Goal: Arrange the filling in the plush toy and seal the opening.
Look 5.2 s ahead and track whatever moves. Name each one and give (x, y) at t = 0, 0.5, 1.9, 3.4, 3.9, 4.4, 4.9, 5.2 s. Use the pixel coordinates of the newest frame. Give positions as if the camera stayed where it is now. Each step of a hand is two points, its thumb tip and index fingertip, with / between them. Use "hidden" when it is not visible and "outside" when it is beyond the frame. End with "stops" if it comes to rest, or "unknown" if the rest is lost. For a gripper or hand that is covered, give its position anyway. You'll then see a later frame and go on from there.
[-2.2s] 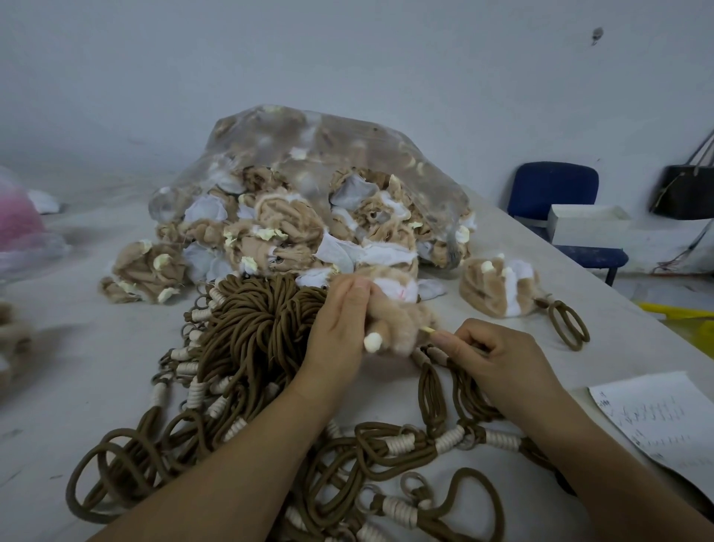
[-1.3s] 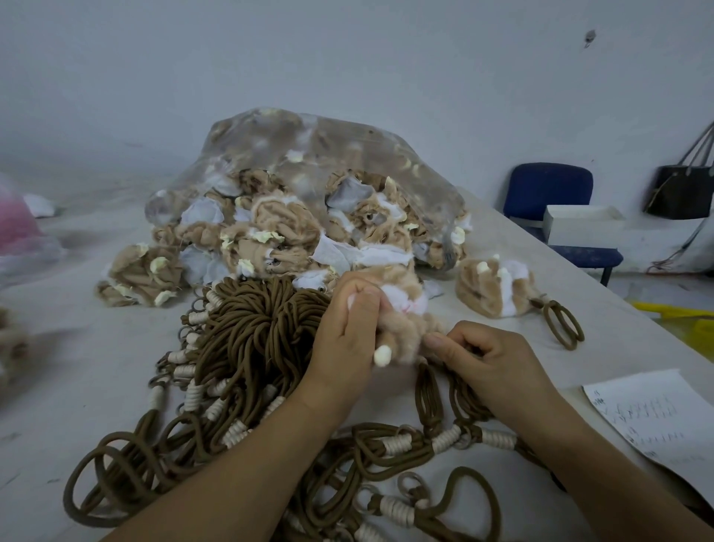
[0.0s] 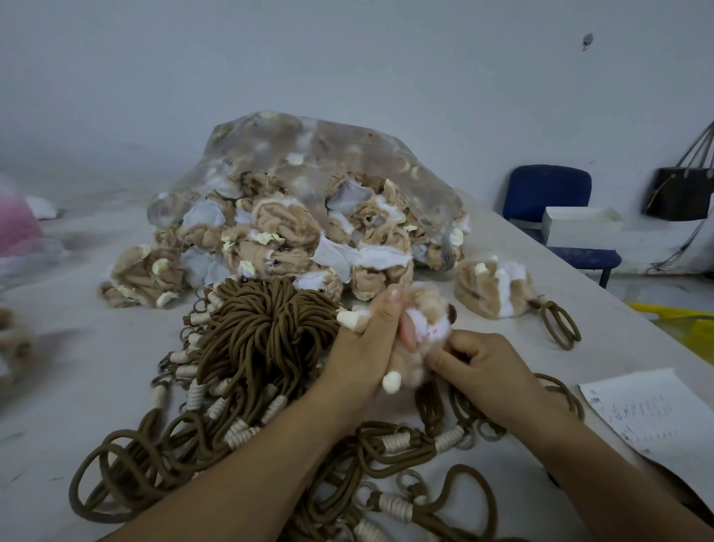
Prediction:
tan and white plush toy: (411, 332) (383, 320) (379, 326) (374, 313) (412, 306) (369, 289) (387, 298) (403, 317)
thin wooden stick: hidden (417, 332) (424, 331) (412, 334) (421, 328) (431, 323) (451, 319) (480, 333)
left hand: (397, 282)/(413, 339) (350, 266)/(388, 299) (339, 269)/(388, 302) (341, 272)/(374, 287) (355, 275)/(397, 327) (355, 287)/(361, 263) (372, 294)/(388, 284) (394, 284)/(345, 227)
right hand: (420, 351)/(441, 373) (434, 338)/(448, 364) (440, 336)/(443, 353) (426, 337)/(449, 366) (458, 316)/(476, 349) (448, 328)/(472, 352) (457, 321)/(479, 353) (458, 320)/(474, 349)

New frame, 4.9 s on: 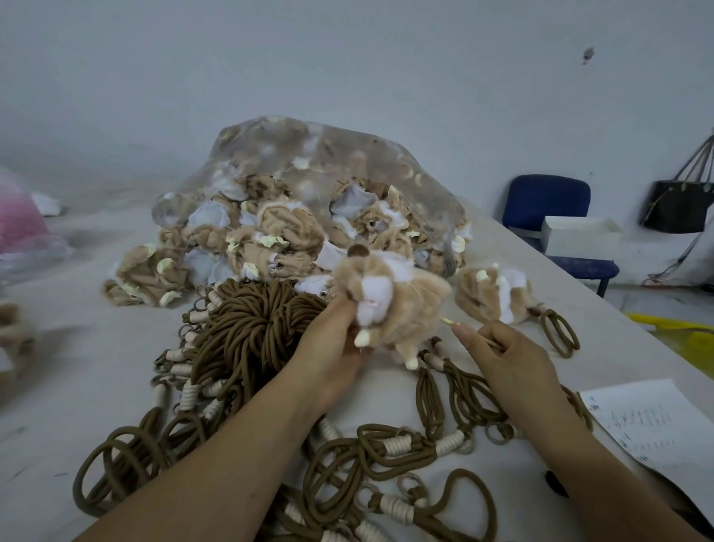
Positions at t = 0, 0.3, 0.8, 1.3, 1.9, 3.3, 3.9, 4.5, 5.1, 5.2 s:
tan and white plush toy: (390, 302) (407, 321) (386, 309) (393, 303) (393, 321) (393, 322) (407, 329) (406, 327) (406, 339) (411, 345)
thin wooden stick: (453, 324) (481, 339) (447, 319) (446, 319) (446, 322) (449, 329) (450, 335) (445, 326) (446, 331) hidden
left hand: (376, 298)/(391, 288) (398, 288)/(351, 232) (366, 294)/(352, 282) (386, 301)/(369, 262) (377, 288)/(388, 276) (362, 279)/(378, 276) (403, 296)/(403, 293) (410, 308)/(390, 280) (405, 306)/(394, 324) (412, 310)/(407, 321)
right hand: (459, 326)/(480, 359) (459, 325)/(475, 354) (461, 323)/(480, 354) (462, 325)/(480, 357) (464, 328)/(494, 359) (464, 333)/(496, 361) (458, 332)/(489, 366) (453, 328)/(463, 351) (454, 336)/(477, 361) (454, 335)/(482, 361)

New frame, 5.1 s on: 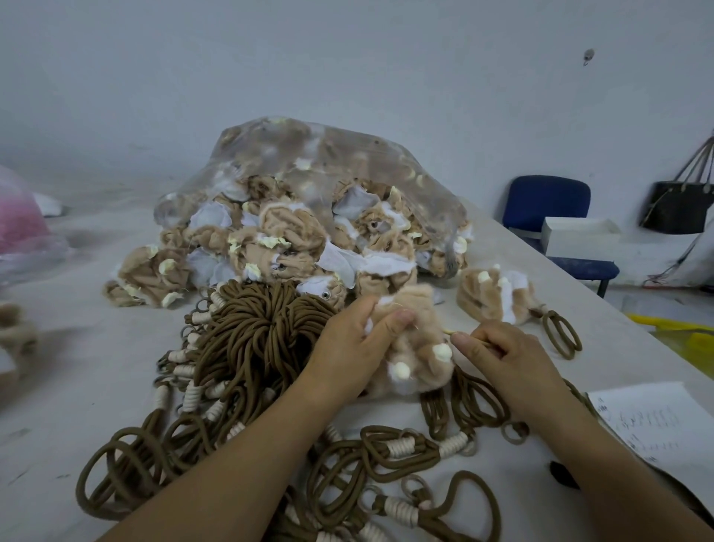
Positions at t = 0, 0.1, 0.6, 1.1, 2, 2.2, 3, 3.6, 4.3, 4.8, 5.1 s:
tan and white plush toy: (409, 341) (414, 346) (418, 341) (411, 335) (417, 350) (416, 347) (423, 367) (408, 345) (412, 351) (408, 343) (415, 349)
left hand: (409, 308)/(397, 325) (416, 312)/(410, 323) (417, 314)/(426, 316) (388, 289)/(397, 298) (419, 310)/(443, 317) (418, 309)/(437, 318) (420, 325)/(418, 364) (380, 293)/(398, 308) (396, 294)/(406, 309) (389, 295)/(400, 307) (394, 298)/(401, 323)
right hand: (457, 337)/(480, 363) (458, 336)/(485, 363) (443, 334)/(462, 374) (457, 334)/(497, 367) (443, 339)/(468, 368) (442, 335)/(468, 364) (453, 335)/(489, 368) (453, 335)/(497, 369) (443, 348)/(461, 371) (450, 340)/(497, 371) (445, 343)/(484, 371)

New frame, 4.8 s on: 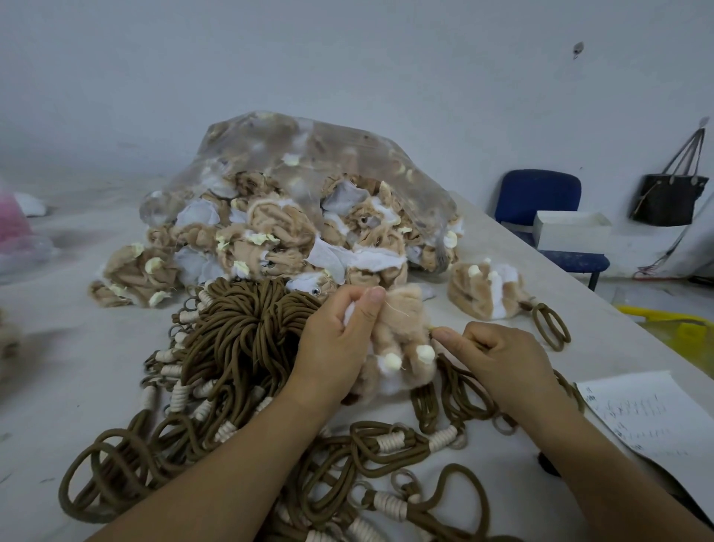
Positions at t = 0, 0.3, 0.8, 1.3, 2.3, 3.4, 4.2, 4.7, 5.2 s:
tan and white plush toy: (396, 339) (404, 344) (405, 345) (404, 342) (403, 352) (397, 349) (415, 374) (408, 370) (417, 346)
left hand: (376, 291)/(388, 302) (382, 293)/(389, 318) (410, 305)/(436, 307) (385, 292)/(401, 290) (398, 310)/(409, 324) (384, 289)/(403, 318) (418, 312)/(420, 353) (401, 301)/(390, 353) (407, 304)/(395, 335)
right hand: (439, 334)/(486, 364) (433, 337)/(473, 365) (426, 336)/(443, 369) (442, 330)/(479, 363) (455, 333)/(502, 354) (444, 329)/(492, 358) (430, 343)/(458, 376) (443, 333)/(491, 360) (438, 327)/(466, 363)

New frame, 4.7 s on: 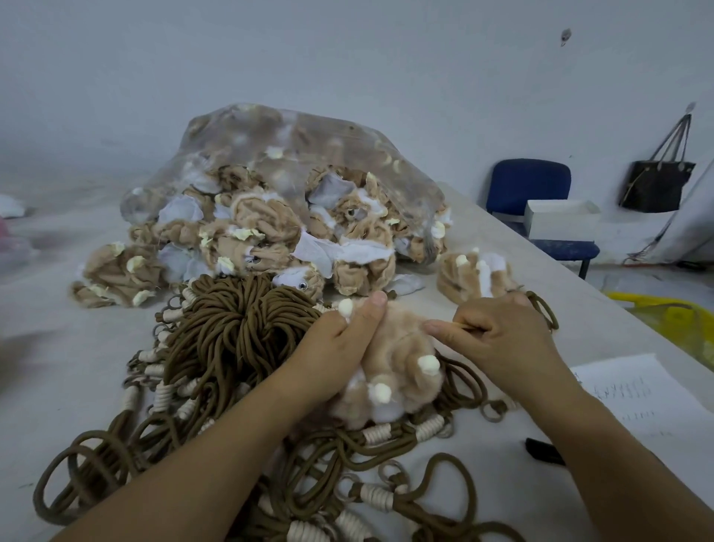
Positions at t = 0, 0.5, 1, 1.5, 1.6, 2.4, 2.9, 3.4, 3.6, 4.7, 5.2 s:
tan and white plush toy: (393, 361) (402, 337) (385, 325) (388, 326) (386, 327) (379, 319) (383, 326) (384, 318) (383, 314) (380, 333) (385, 339)
left hand: (384, 291)/(376, 344) (390, 294)/(380, 327) (365, 282)/(370, 282) (376, 291)/(391, 312) (377, 290)/(384, 318) (382, 279)/(380, 260) (380, 281)/(387, 265) (389, 278)/(381, 274) (373, 251)/(375, 235) (352, 277)/(369, 293) (371, 285)/(370, 317)
right hand: (427, 323)/(476, 349) (424, 317)/(452, 353) (439, 317)/(434, 341) (423, 319)/(429, 348) (426, 319)/(429, 346) (430, 316)/(436, 348) (430, 314)/(448, 346) (432, 308)/(437, 343) (437, 307)/(452, 338) (420, 317)/(441, 351) (420, 318)/(433, 347)

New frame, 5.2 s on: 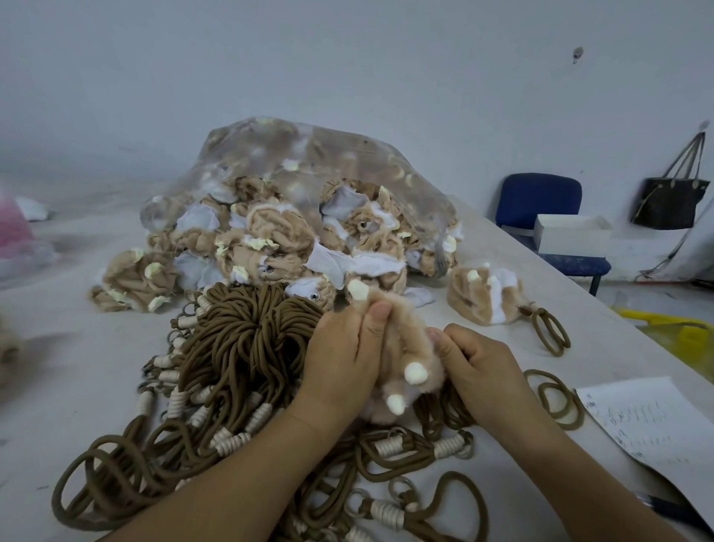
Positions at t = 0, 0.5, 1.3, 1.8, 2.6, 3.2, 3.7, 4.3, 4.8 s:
tan and white plush toy: (398, 354) (407, 362) (358, 310) (400, 369) (407, 353) (407, 372) (402, 370) (393, 359) (385, 370)
thin wooden stick: hidden hidden (436, 317) (457, 320) stops
brown rope lanyard with white binding: (455, 408) (455, 408) (455, 408) (455, 408) (455, 408) (455, 408) (455, 408) (452, 392) (435, 333)
left hand: (385, 300)/(383, 331) (391, 307)/(393, 320) (302, 266)/(325, 287) (426, 332)/(422, 294) (403, 333)/(409, 336) (397, 341)/(411, 334) (404, 334)/(403, 346) (392, 321)/(388, 323) (389, 319)/(392, 327)
right hand: (433, 334)/(445, 363) (439, 325)/(455, 357) (469, 315)/(481, 364) (405, 357)/(391, 334) (421, 327)/(416, 296) (417, 331)/(405, 331) (434, 320)/(426, 322) (422, 355)/(440, 369) (439, 324)/(414, 331)

